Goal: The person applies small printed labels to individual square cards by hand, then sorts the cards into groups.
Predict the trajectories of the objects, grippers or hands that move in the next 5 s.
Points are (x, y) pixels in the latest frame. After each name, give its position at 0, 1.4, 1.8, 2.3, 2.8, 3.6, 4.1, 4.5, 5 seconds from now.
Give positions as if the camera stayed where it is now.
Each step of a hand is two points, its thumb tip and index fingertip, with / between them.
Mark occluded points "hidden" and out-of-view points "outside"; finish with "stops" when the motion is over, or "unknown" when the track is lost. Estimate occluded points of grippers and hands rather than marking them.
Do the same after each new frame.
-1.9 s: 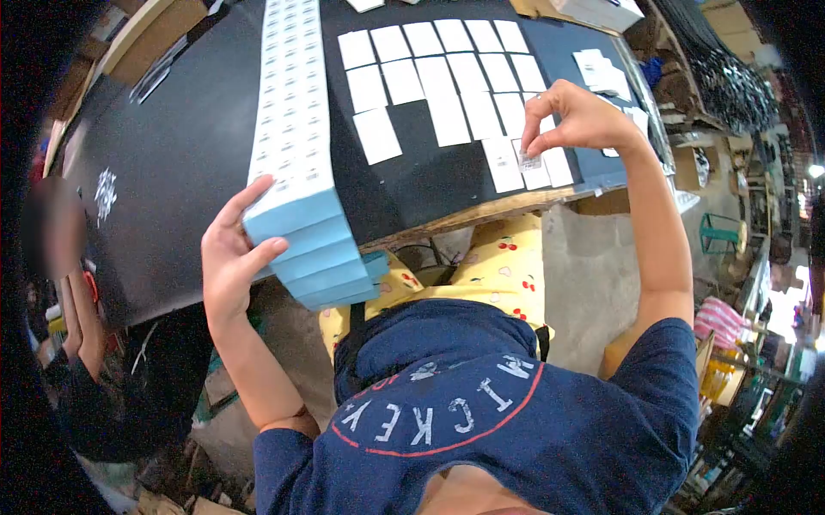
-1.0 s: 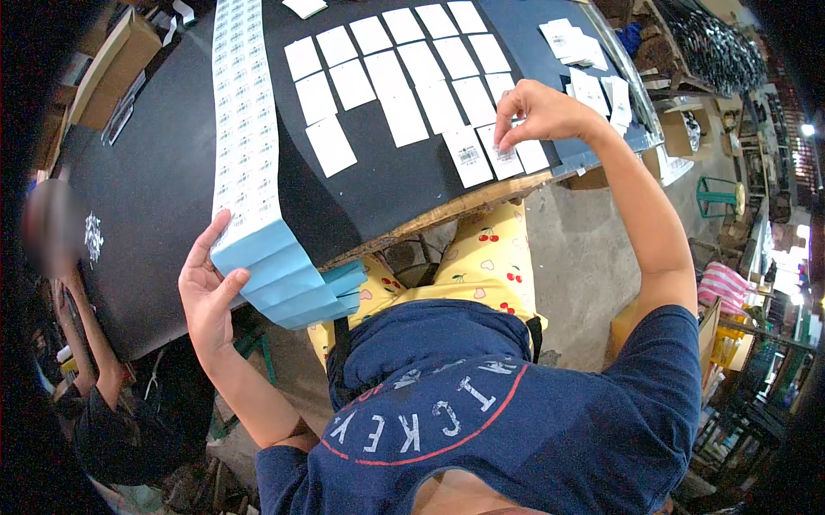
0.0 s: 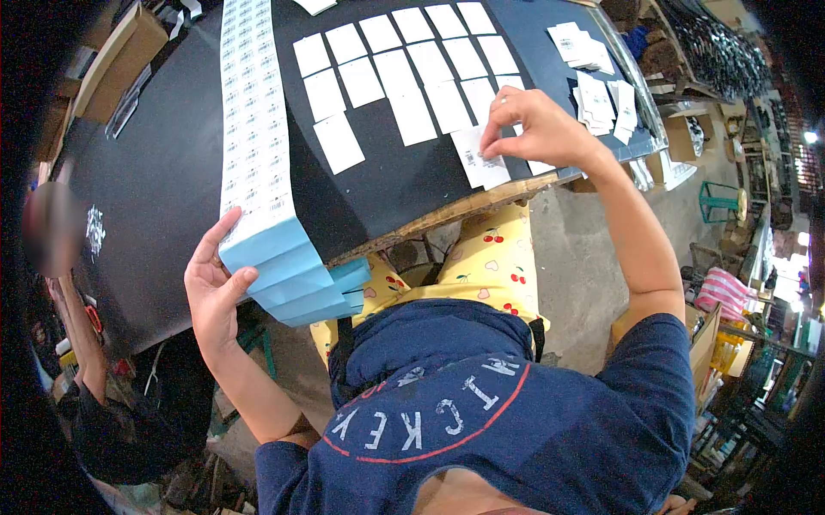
long barcode label strip with blue backing: (258, 171) (261, 178) (262, 178) (263, 175) (251, 195) (247, 159) (231, 149) (227, 142) (226, 139)
white card: (487, 161) (463, 151) (464, 159) stops
small barcode label: (489, 160) hidden (472, 157) stops
small barcode label: hidden hidden hidden hidden (287, 207) (283, 175) (267, 153) (262, 146) (259, 144)
left hand: (260, 270)/(233, 212) (252, 255)/(238, 215) (251, 247)/(240, 214) (256, 251)/(242, 214) (257, 255)/(244, 212) (264, 203)/(257, 172) (248, 180)/(243, 159) (241, 174)/(238, 155) (231, 172)/(234, 154)
right hand: (491, 157)/(487, 150) (443, 203)/(468, 145) (443, 210)/(459, 150) (445, 211)/(452, 156) (419, 202)/(431, 138) (283, 191)/(275, 173) (266, 166)/(263, 152) (258, 158)/(257, 151) (256, 157)/(257, 151)

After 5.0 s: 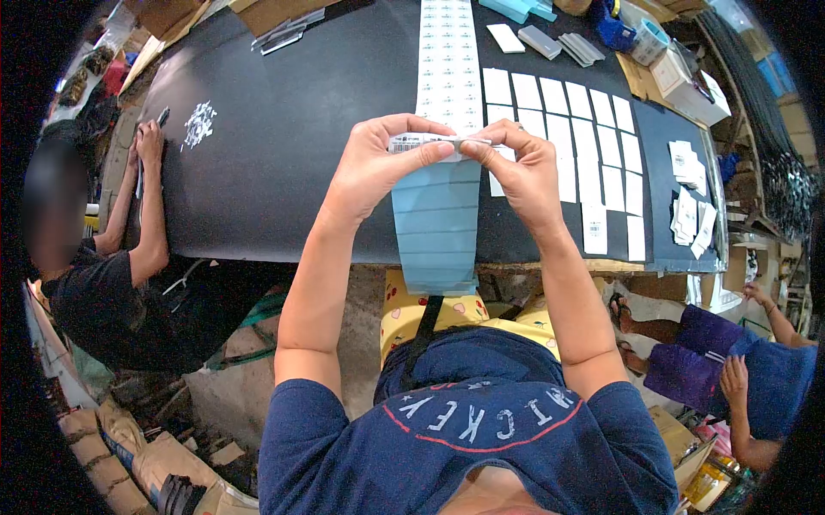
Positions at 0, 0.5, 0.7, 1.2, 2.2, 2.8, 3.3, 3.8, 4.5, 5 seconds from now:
long barcode label strip with blue backing: (447, 121) (449, 123) (449, 121) (441, 125) (442, 126) (440, 126) (439, 129) (435, 130) (426, 124) (413, 122)
right hand: (466, 151)/(466, 146) (469, 155)/(470, 150) (466, 154)/(469, 151) (473, 156)/(472, 140) (480, 166)/(469, 149) (483, 166)/(470, 151) (475, 160)/(473, 133) (485, 159)/(480, 134) (490, 166)/(476, 148) (485, 161)/(475, 152)

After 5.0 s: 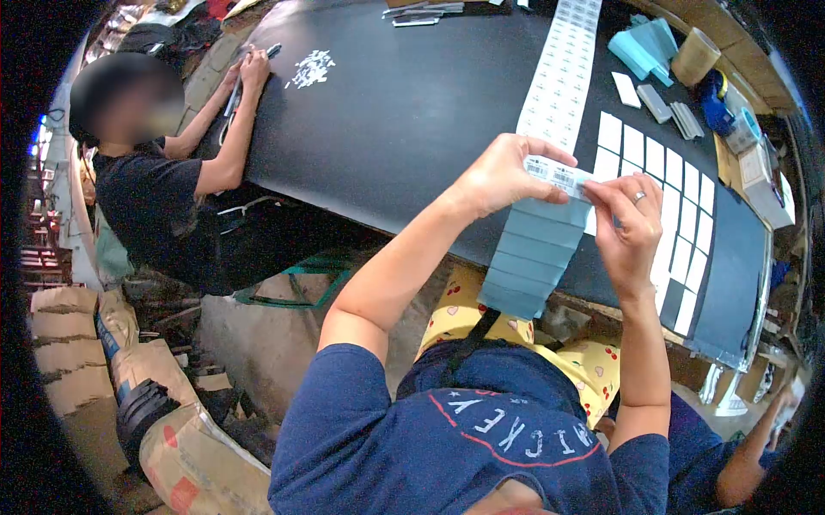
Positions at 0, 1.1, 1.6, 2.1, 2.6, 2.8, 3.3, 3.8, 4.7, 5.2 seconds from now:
long barcode label strip with blue backing: (548, 142) (575, 161) (572, 164) (565, 177) (588, 192) (595, 198) stops
white card: (686, 312) (686, 312) (686, 312) (686, 312) (689, 319) (667, 321) (652, 309) (650, 312) (649, 318) (652, 323)
small barcode label: (586, 185) (711, 319) (708, 320) (709, 317) (714, 325) (716, 332) (697, 326) (688, 323) (683, 326) (681, 329)
small barcode label: (563, 176) (524, 181) (512, 193) (505, 217) (530, 233) stops
left hand: (564, 202)/(570, 167) (539, 208)/(545, 170) (528, 219)/(532, 175) (518, 234)/(520, 186) (539, 226)/(542, 199) (629, 319)/(638, 300) (639, 322)/(638, 312) (632, 321)/(631, 313) (630, 325)/(630, 298) (625, 330)/(630, 299)
right hand: (598, 199)/(594, 188) (696, 316)/(696, 308) (690, 316)/(690, 311) (687, 313)/(688, 308) (691, 323)/(694, 315) (670, 319)/(674, 312) (646, 321)/(654, 313) (642, 326)/(649, 316) (638, 314)/(673, 285) (634, 314)/(666, 281)

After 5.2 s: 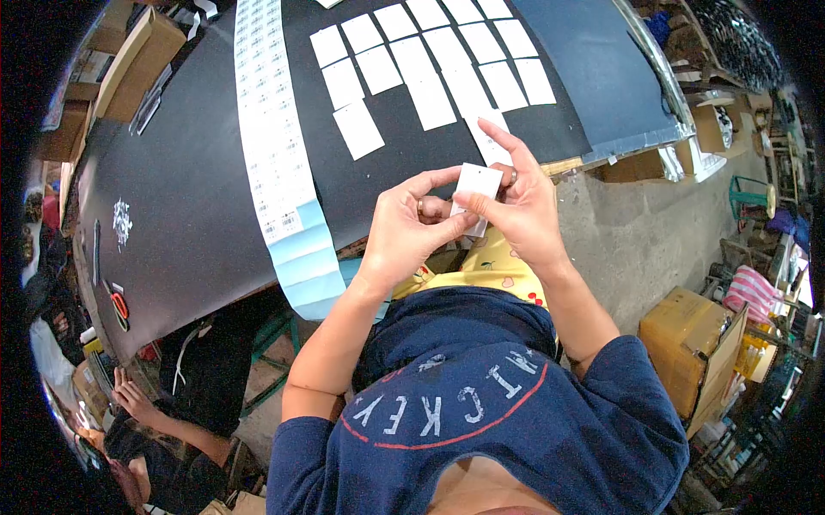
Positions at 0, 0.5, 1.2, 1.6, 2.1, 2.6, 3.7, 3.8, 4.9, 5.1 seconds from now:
long barcode label strip with blue backing: (277, 158) (277, 158) (277, 158) (277, 158) (277, 158) (277, 158) (241, 209) (241, 210) (225, 190) (220, 188)
white card: hidden hidden hidden hidden (471, 136) (498, 127) hidden hidden hidden hidden
white card: (476, 197) (471, 190) (494, 145) (493, 147) (489, 140) (510, 125) (581, 82) stops
small barcode label: (472, 201) (470, 193) (490, 136) (492, 148) (489, 144) (515, 129) (581, 82) stops
small barcode label: (291, 219) (291, 219) (291, 219) (291, 219) (291, 219) (291, 219) (280, 229) (283, 228) (269, 187) (265, 186)
left hand: (470, 218)/(459, 177) (480, 213)/(463, 176) (463, 151)/(454, 130) (471, 162)/(460, 148) (455, 175)/(450, 161) (427, 181)/(438, 157) (290, 241)/(254, 230) (291, 239)/(255, 224) (274, 197)/(265, 173) (274, 191)/(262, 169)
right hand: (462, 196)/(481, 126) (483, 178)/(498, 125) (498, 147)/(519, 109) (497, 163)/(510, 116) (488, 157)/(500, 103) (527, 145)/(518, 92) (313, 226)/(295, 181) (318, 231)/(298, 175) (298, 181)/(287, 161) (295, 178)/(285, 162)

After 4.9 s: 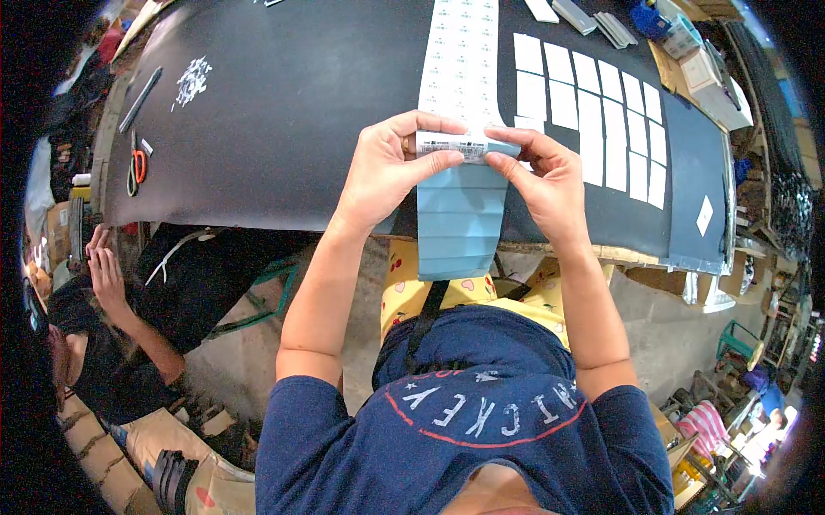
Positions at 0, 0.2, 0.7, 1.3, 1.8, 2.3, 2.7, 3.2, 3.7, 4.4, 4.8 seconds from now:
left hand: (460, 160)/(459, 131) (465, 155)/(464, 127) (462, 148)/(464, 127) (460, 146)/(458, 128) (459, 146)/(460, 126) (458, 147)/(456, 128) (455, 148)/(458, 125) (461, 174)/(461, 121) (457, 159)/(456, 118) (453, 173)/(459, 124) (458, 178)/(462, 127)
right hand: (489, 161)/(488, 136) (488, 157)/(486, 136) (483, 147)/(482, 116) (483, 145)/(481, 136) (480, 148)/(480, 136) (483, 147)/(475, 133) (490, 163)/(476, 136) (489, 169)/(474, 143) (489, 179)/(474, 160) (487, 194)/(474, 172) (487, 173)/(478, 164)

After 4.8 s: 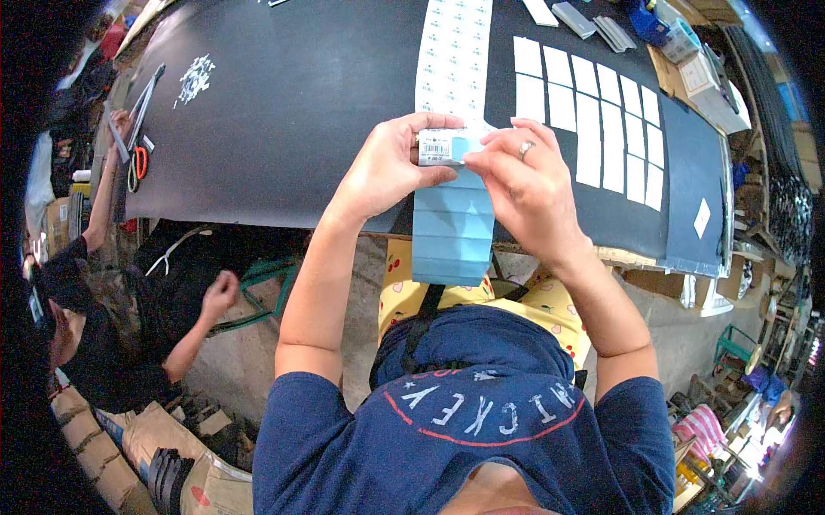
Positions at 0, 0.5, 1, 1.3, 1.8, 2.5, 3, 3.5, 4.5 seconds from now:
small barcode label: (472, 158) (473, 156) (466, 161) (464, 163) (473, 157) (507, 151) (535, 146) stops
left hand: (457, 177)/(462, 127) (458, 177)/(461, 126) (450, 175)/(457, 125) (451, 174)/(459, 125) (454, 177)/(457, 127) (447, 184)/(453, 127) (435, 198)/(433, 134) stops
right hand: (486, 172)/(477, 163) (483, 151)/(474, 151) (487, 174)/(475, 166) (482, 180)/(470, 169) (480, 151)/(469, 148) (515, 144)/(508, 135) (536, 145)/(532, 137) (529, 144)/(527, 139) (535, 142)/(532, 109)

